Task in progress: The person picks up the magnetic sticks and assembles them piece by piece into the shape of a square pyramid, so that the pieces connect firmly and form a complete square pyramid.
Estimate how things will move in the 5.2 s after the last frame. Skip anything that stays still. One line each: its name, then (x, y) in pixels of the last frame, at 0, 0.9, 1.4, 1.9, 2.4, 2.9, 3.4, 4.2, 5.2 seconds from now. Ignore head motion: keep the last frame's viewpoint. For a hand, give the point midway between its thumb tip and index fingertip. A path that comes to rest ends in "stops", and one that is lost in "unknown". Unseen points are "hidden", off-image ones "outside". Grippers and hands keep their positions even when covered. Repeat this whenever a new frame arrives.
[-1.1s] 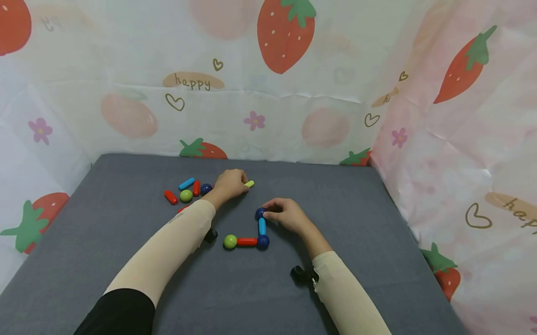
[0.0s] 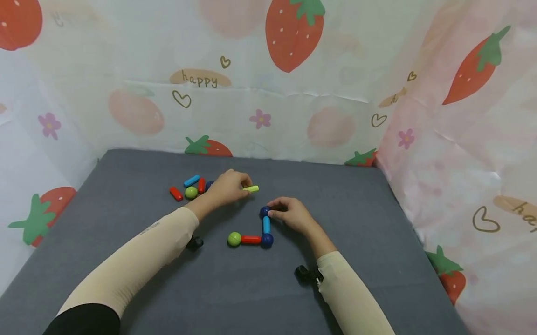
yellow-green magnetic stick: (251, 189) (250, 210) stops
left hand: (249, 188) (250, 208) (250, 211) (250, 211) (250, 210) (251, 209) (251, 209) (244, 199) (214, 180)

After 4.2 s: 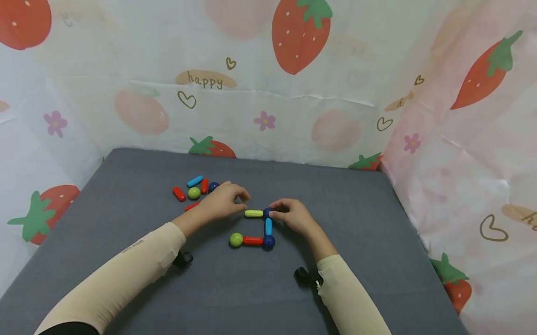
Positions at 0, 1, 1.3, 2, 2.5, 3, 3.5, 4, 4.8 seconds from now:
dark blue magnetic ball: (214, 187) (214, 187) (214, 187) (214, 187) (217, 186) (228, 196) (237, 208) (240, 211) (240, 211)
left hand: (247, 201) (217, 181) (217, 183) (218, 187) (220, 185) (231, 195) (238, 206) stops

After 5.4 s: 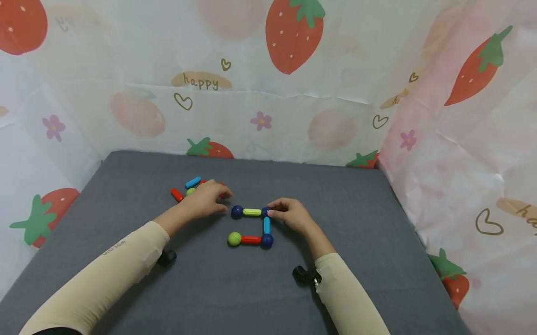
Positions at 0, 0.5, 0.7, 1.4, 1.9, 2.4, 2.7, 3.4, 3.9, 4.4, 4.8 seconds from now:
red magnetic stick: (222, 190) (222, 190) (222, 190) (224, 192) (225, 193) (226, 191) (226, 190) (229, 199) (230, 210) (233, 220) (236, 223)
left hand: (230, 201) (227, 190) (226, 189) (227, 191) (226, 193) (228, 191) (228, 192) (230, 198) (230, 209) (233, 217) (236, 220)

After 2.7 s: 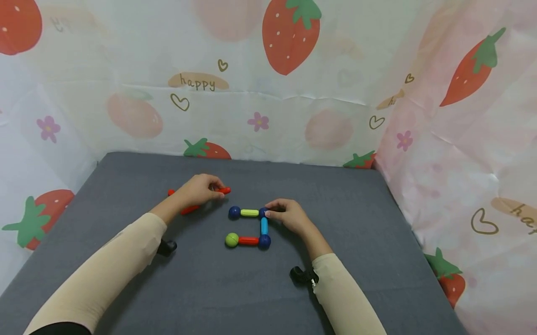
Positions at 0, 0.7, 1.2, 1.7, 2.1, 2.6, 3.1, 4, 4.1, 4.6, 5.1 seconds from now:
red magnetic stick: (223, 191) (226, 200) (227, 211) (231, 221) (233, 224) stops
left hand: (225, 192) (227, 199) (228, 210) (231, 218) (233, 221) (234, 224) (233, 224) (228, 221) (226, 218) (201, 204) (192, 204)

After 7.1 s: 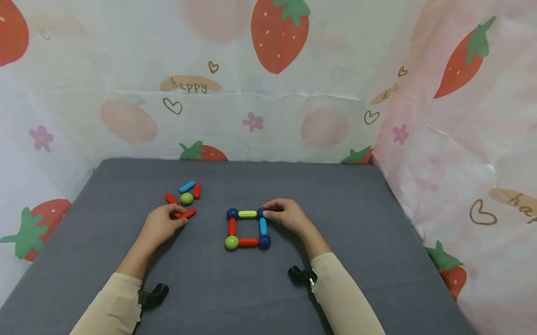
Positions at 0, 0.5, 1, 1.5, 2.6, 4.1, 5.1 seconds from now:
yellow-green magnetic stick: (248, 214) (248, 214) (248, 214) (248, 214) (248, 214) (241, 218) (236, 223)
dark blue magnetic ball: (232, 214) (232, 214) (232, 214) (232, 214) (232, 214) (226, 221) (222, 227)
red magnetic stick: (232, 227) (232, 227) (232, 227) (232, 227) (232, 227) (228, 232) (225, 240)
red magnetic stick: (187, 214) (191, 209) (196, 207) (212, 212) (229, 232) (231, 242) (231, 248)
left hand: (190, 213) (194, 208) (198, 207) (214, 212) (230, 229) (220, 217) (222, 222)

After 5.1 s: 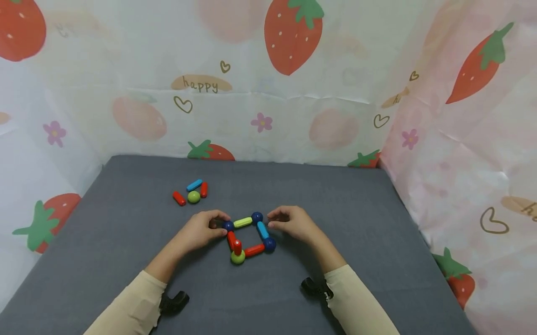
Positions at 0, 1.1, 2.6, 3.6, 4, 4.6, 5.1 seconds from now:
magnetic stick-and-ball frame: (248, 236) (250, 230) (250, 223) stops
red magnetic stick: (232, 239) (237, 239) (246, 236) stops
red magnetic stick: (237, 248) (250, 242) (262, 231) stops
left hand: (229, 221) (228, 224) (228, 224) (185, 190) (184, 194) (184, 201) (187, 199)
right hand: (265, 217) (267, 223) (264, 207) stops

